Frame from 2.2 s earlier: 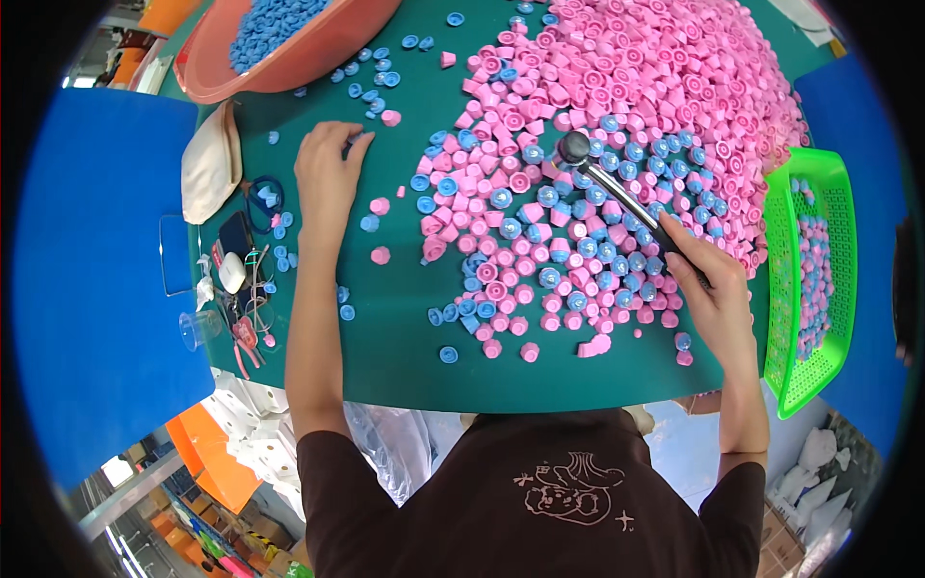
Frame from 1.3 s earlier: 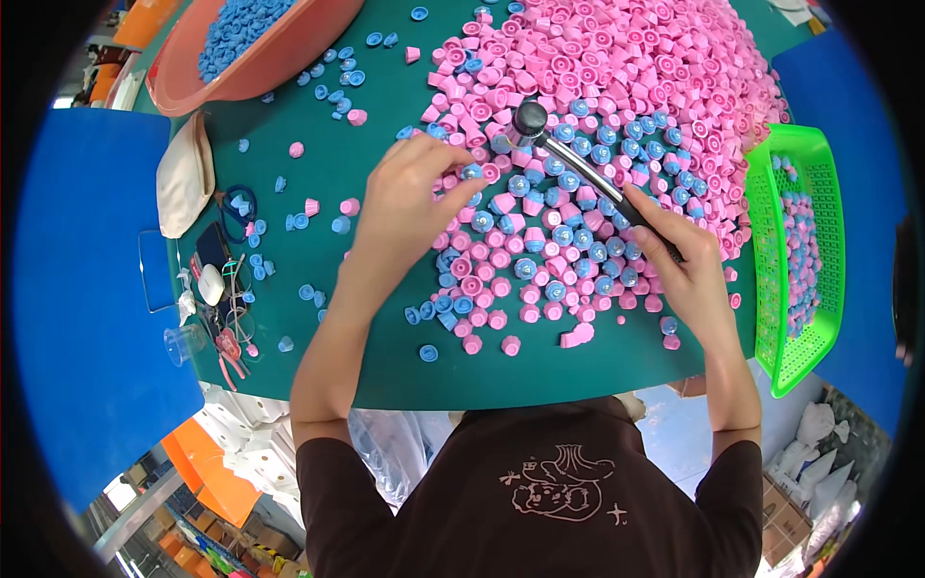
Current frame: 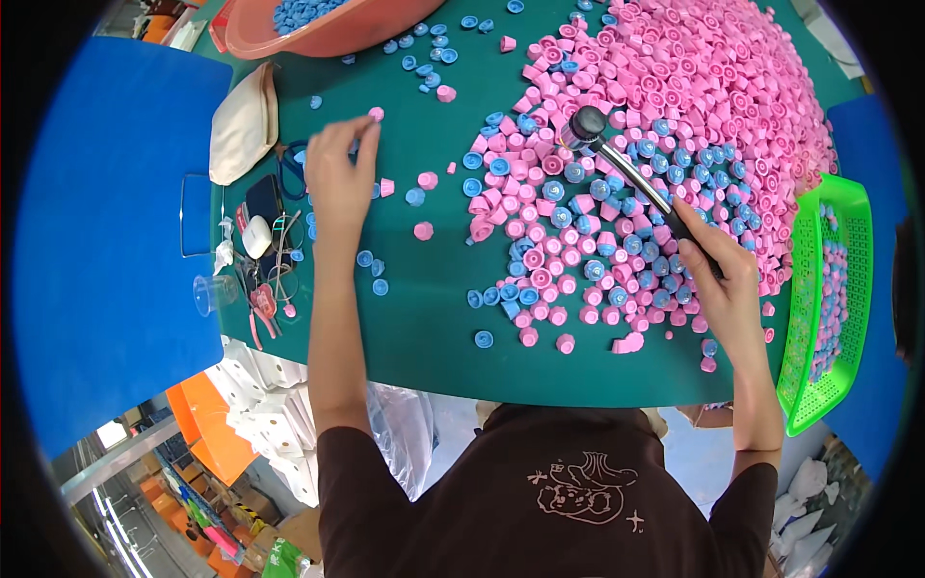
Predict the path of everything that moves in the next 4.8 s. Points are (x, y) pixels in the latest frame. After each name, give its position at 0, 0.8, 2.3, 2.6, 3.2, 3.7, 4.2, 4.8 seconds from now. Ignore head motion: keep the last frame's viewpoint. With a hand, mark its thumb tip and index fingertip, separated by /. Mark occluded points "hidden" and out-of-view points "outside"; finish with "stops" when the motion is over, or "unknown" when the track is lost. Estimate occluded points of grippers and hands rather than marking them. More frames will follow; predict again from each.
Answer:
small metal hammer with black grip: (639, 182) (641, 180) (624, 148) (647, 154) (657, 156) (622, 152) (665, 136) (621, 128)
small blue plastic cap: hidden (547, 148) (582, 125) (582, 125) hidden hidden hidden hidden
small blue plastic cap: hidden hidden (422, 61) (434, 74) (559, 119) stops
left hand: (386, 131)/(377, 123) (522, 158)/(527, 133) (420, 62)/(411, 55) (444, 79)/(436, 66) (553, 131)/(550, 108) (487, 88)/(479, 68) (452, 54)/(442, 44) (464, 64)/(449, 50)
right hand: (682, 248)/(677, 200) (681, 247)/(679, 200) (673, 210)/(663, 164) (689, 218)/(684, 174) (696, 225)/(695, 180) (676, 214)/(663, 166) (702, 208)/(699, 162) (672, 190)/(659, 146)

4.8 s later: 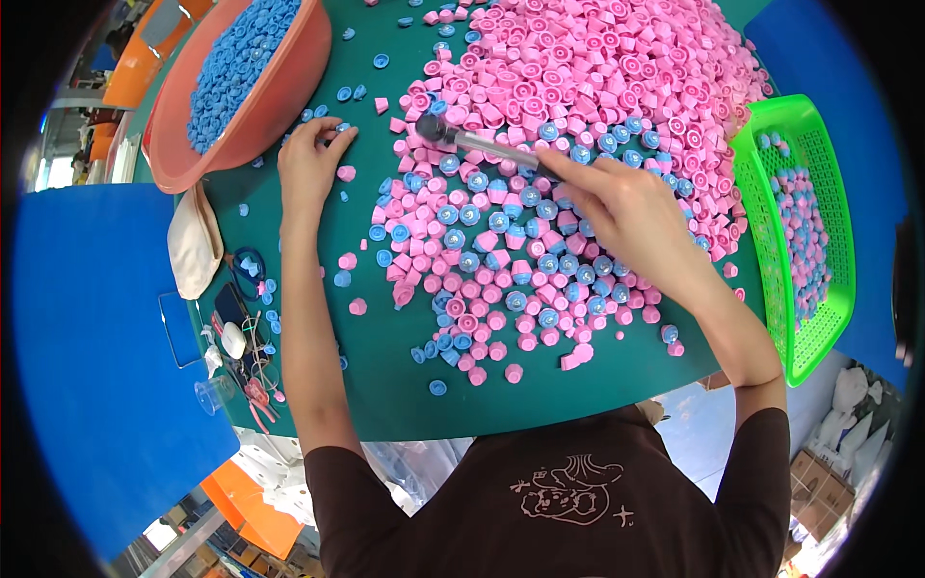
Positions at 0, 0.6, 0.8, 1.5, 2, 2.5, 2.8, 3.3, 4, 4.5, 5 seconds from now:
small metal hammer with black grip: (504, 150) (591, 146) (582, 158) (561, 149) (504, 150) (549, 178) (572, 164) (577, 163) (577, 163) (557, 168) (538, 166)
small blue plastic cap: (343, 127) (497, 149) (489, 149) (497, 152) (497, 152) (497, 152) (497, 152) (497, 152) (497, 152) (497, 152) hidden
small blue plastic cap: hidden hidden hidden hidden hidden hidden hidden (349, 138) (475, 153) (482, 157) (482, 157)
left hand: (354, 133)/(339, 122) (496, 162)/(491, 137) (495, 163)/(487, 137) (312, 147)/(305, 139) (334, 135)/(324, 132) (333, 124)/(322, 119) (350, 135)/(338, 135) (356, 142)/(343, 130) (477, 161)/(456, 148) (448, 149)/(433, 141) (312, 140)/(301, 135)
right hand: (577, 193)/(548, 154) (643, 203)/(631, 158) (639, 215)/(624, 171) (629, 207)/(608, 163) (578, 186)/(552, 146) (623, 225)/(599, 183) (632, 214)/(614, 172) (638, 217)/(621, 174) (637, 223)/(623, 177) (626, 225)/(608, 179) (614, 225)/(587, 177)

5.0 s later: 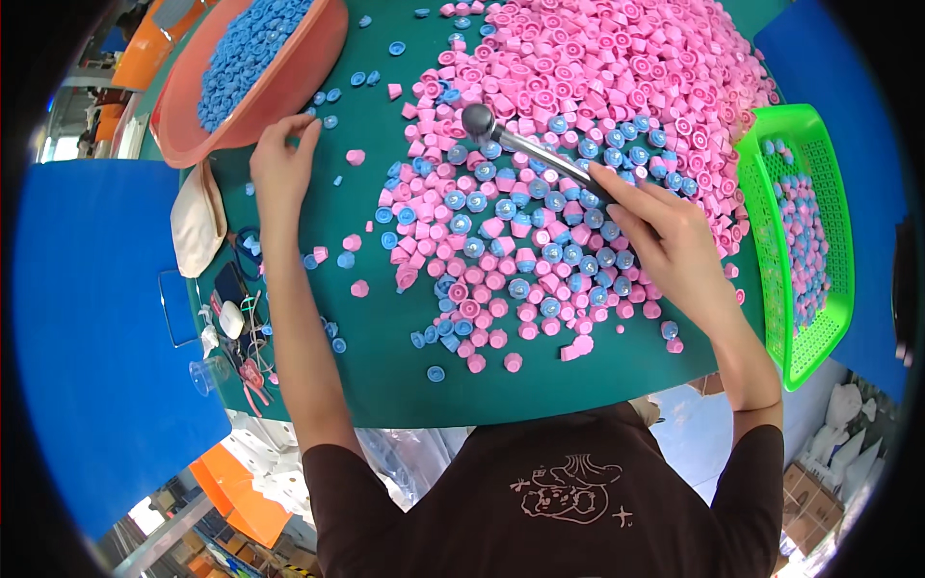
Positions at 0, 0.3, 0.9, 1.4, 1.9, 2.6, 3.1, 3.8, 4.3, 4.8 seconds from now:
small metal hammer with black grip: (546, 156) (514, 163) (528, 148) (565, 148) (575, 148) (528, 166) (552, 133) (564, 143) (578, 151) (574, 160)
small blue plastic cap: hidden hidden (339, 118) (394, 123) (465, 134) (470, 141) (474, 147) (474, 147) (474, 147) hidden
small blue plastic cap: hidden hidden hidden hidden hidden hidden hidden (328, 141) (459, 153) (470, 143)
left hand: (322, 123)/(311, 118) (341, 116)/(331, 103) (347, 127)/(332, 118) (458, 147)/(458, 135) (467, 149)/(460, 126) (390, 114)/(380, 104) (334, 128)/(328, 122) (336, 139)/(323, 132) (455, 159)/(448, 140) (471, 156)/(466, 128)
right hand: (619, 218)/(594, 169) (591, 210)/(563, 168) (602, 197)/(576, 155) (630, 202)/(613, 159) (635, 207)/(621, 161) (602, 214)/(577, 170) (617, 190)/(597, 143) (627, 205)/(612, 158) (633, 213)/(621, 167) (631, 220)/(618, 173)

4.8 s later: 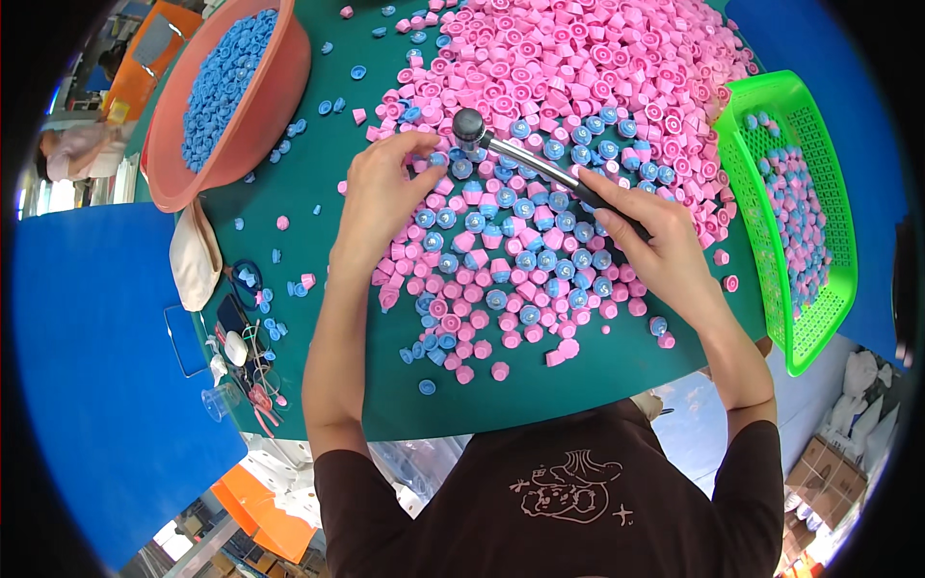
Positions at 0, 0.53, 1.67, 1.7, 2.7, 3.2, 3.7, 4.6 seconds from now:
small metal hammer with black grip: (539, 165) (534, 168) (480, 156) (473, 161) (460, 157) (497, 151) (490, 165) (476, 202)
small blue plastic cap: hidden hidden hidden hidden hidden (372, 159) (405, 167) hidden
left hand: (440, 172)/(432, 145) (445, 169)/(433, 141) (344, 128)/(334, 114) (344, 127)/(336, 113) (354, 168)/(343, 163) (377, 175)/(366, 159) (405, 175)/(396, 162) (315, 126)/(304, 120)
right hand: (605, 219)/(585, 173) (597, 218)/(579, 177) (559, 207)/(528, 165) (557, 206)/(524, 164) (541, 191)/(508, 153) (571, 195)/(545, 151) (559, 207)/(533, 168) (557, 231)/(519, 196)

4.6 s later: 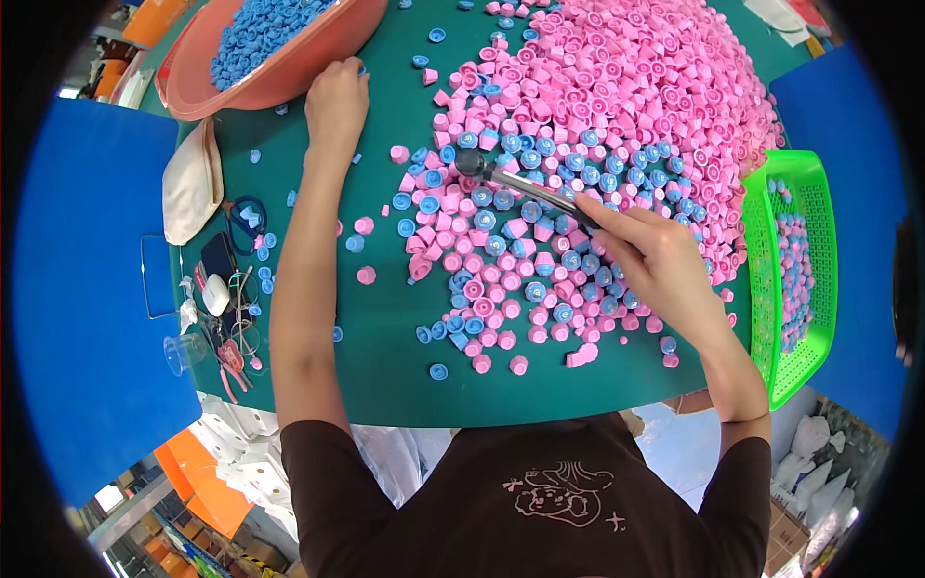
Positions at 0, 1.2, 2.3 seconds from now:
small metal hammer with black grip: (538, 192) (557, 174) (558, 184)
small blue plastic cap: (361, 71) hidden (459, 175)
left hand: (367, 75)/(357, 66) (386, 110)/(377, 99) (453, 192)/(450, 159)
right hand: (607, 238)/(583, 197) (621, 230)/(607, 186) (617, 241)/(602, 197)

